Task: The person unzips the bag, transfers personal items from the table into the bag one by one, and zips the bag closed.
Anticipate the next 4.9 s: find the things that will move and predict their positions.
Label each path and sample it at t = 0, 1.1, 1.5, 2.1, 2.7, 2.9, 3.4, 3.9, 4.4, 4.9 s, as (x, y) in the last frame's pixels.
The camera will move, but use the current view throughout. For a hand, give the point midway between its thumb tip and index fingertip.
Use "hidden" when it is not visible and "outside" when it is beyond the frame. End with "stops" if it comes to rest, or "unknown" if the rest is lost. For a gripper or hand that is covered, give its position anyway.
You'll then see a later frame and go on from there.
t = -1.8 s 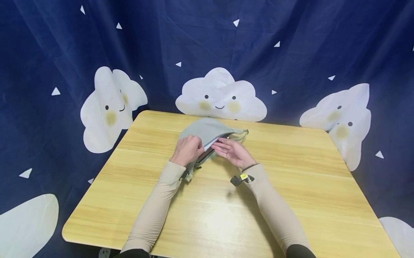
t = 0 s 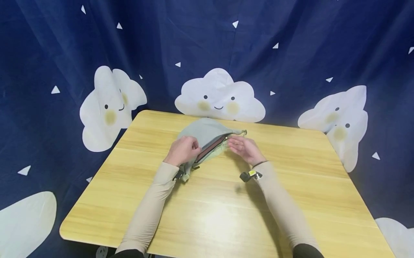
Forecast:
gray-green zippered waist bag: (206, 138) (203, 141) (205, 141) (217, 141) (228, 143) stops
left hand: (196, 149) (179, 149) (178, 148) (187, 139) (202, 134) (204, 133) (199, 134) (198, 147) (193, 154) (194, 152)
right hand: (232, 136) (237, 131) (240, 135) (253, 148) (266, 158) (268, 161) (270, 148) (243, 130) (216, 143) (204, 155)

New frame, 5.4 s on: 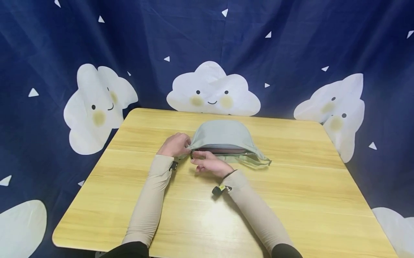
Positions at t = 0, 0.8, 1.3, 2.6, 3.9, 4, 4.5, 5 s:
right hand: (191, 158) (193, 158) (195, 158) (201, 155) (205, 154) stops

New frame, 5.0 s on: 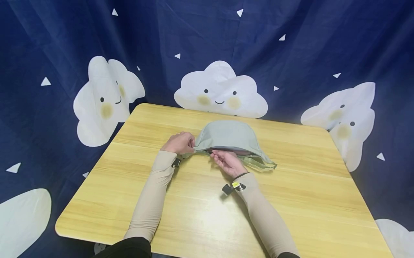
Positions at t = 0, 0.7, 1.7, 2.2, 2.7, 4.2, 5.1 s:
left hand: (192, 151) (192, 150) (205, 142) stops

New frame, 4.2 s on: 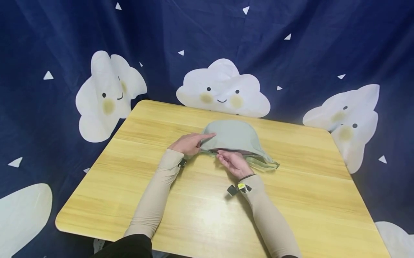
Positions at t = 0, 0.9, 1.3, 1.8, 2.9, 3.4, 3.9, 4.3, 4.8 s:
left hand: (206, 142) (205, 142) (205, 142) (205, 142) (201, 141) (195, 151) stops
right hand: (218, 153) (221, 154) (223, 154) (225, 155) (232, 155) (233, 156) (235, 157) stops

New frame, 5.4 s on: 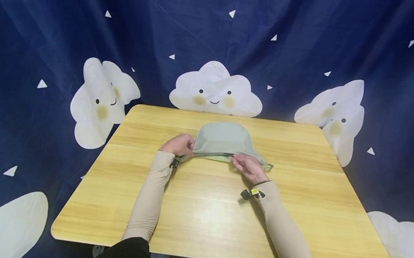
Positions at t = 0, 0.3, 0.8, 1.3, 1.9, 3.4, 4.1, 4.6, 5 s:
right hand: (234, 158) (234, 158) (236, 158) (236, 158) (237, 158) (240, 158) (244, 159) (244, 159) (247, 159)

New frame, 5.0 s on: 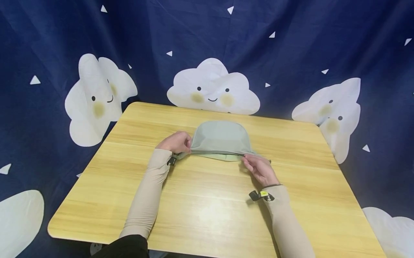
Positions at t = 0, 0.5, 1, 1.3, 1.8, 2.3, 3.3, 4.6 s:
right hand: (245, 157) (246, 157) (249, 158) (250, 157) (251, 158) (252, 158) (256, 159) (264, 160)

